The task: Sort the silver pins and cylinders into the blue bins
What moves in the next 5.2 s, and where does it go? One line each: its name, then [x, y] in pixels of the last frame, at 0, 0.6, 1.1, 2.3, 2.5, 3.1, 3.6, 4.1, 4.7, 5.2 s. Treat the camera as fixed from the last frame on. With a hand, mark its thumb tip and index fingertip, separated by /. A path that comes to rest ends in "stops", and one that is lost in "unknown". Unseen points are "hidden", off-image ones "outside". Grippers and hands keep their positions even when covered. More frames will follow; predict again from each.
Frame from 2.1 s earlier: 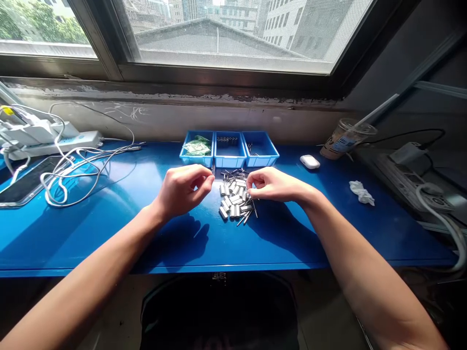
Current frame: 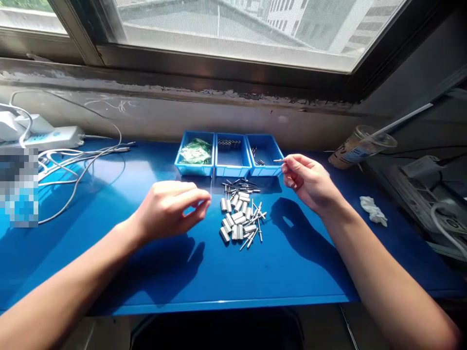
thin silver pin: [279, 160] [283, 159] [264, 168] hidden hidden hidden hidden hidden hidden hidden
left hand: [206, 202]/[207, 203] [200, 191]/[201, 194] [202, 193]/[203, 196] [234, 202]/[232, 207] [227, 204]/[229, 207] [230, 202]/[233, 207] [223, 194]/[224, 198] [215, 184]/[213, 190] [223, 189]/[222, 193] [221, 187]/[219, 192]
right hand: [286, 160]/[285, 165] [286, 156]/[288, 166] [271, 167]/[270, 173] [211, 248]/[211, 228] [215, 252]/[209, 230] [216, 240]/[214, 230] [210, 227]/[208, 217] [216, 208]/[212, 201] [228, 197]/[224, 196] [226, 200]/[223, 197]

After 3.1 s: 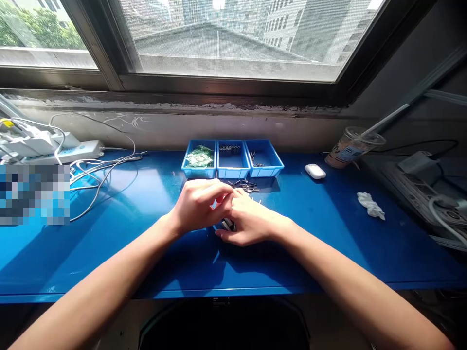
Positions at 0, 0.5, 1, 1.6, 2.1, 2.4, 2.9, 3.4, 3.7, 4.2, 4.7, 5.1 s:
left hand: [230, 195]/[232, 199] [223, 188]/[225, 192] [217, 181]/[215, 186] [223, 184]/[223, 188] [221, 183]/[220, 188] [227, 190]/[228, 194] [225, 188]/[226, 192] [225, 189]/[227, 192] [227, 190]/[227, 194] stops
right hand: [219, 233]/[218, 225] [213, 220]/[212, 212] [219, 204]/[215, 199] [229, 194]/[225, 194] [228, 198]/[225, 195] [239, 192]/[226, 192] [243, 192]/[234, 189] [248, 187]/[239, 186] [247, 187]/[239, 185] [248, 188]/[238, 185] [249, 189]/[238, 185] [250, 188]/[241, 181]

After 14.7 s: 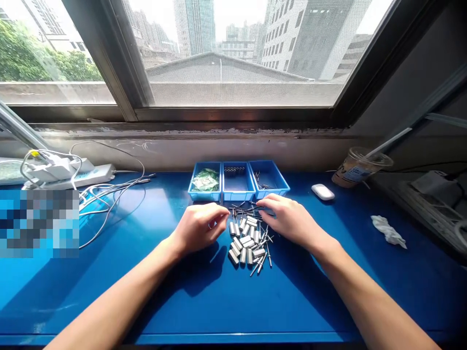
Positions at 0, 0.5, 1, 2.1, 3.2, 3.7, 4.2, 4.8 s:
thin silver pin: hidden hidden hidden hidden hidden [237, 220] [275, 203] [279, 196]
right hand: [262, 211]/[257, 208] [263, 209]/[257, 208] [268, 209]/[260, 207] [284, 215]/[276, 211] [235, 219]/[221, 214] [241, 220]/[232, 215] [281, 200]/[279, 198] [278, 184]/[294, 197]

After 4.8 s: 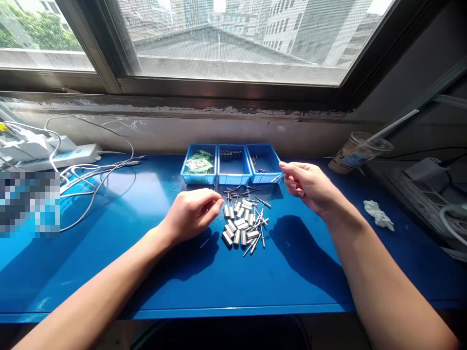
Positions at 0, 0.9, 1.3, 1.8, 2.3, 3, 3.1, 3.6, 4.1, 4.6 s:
thin silver pin: [277, 179] [273, 182] [269, 171] [267, 168] [266, 167] [263, 170] [263, 170] hidden hidden hidden
thin silver pin: [263, 202] [263, 202] [263, 202] [263, 202] [263, 202] [263, 202] [263, 202] [262, 201] [261, 200] [251, 204]
right hand: [277, 164]/[292, 179] [271, 170]/[283, 180] [273, 167]/[283, 177] [271, 167]/[277, 176] [272, 169]/[274, 172] [276, 168]/[277, 178] [270, 182]/[274, 188] [267, 204]/[268, 204] [265, 207]/[268, 205] [253, 217]/[243, 203]

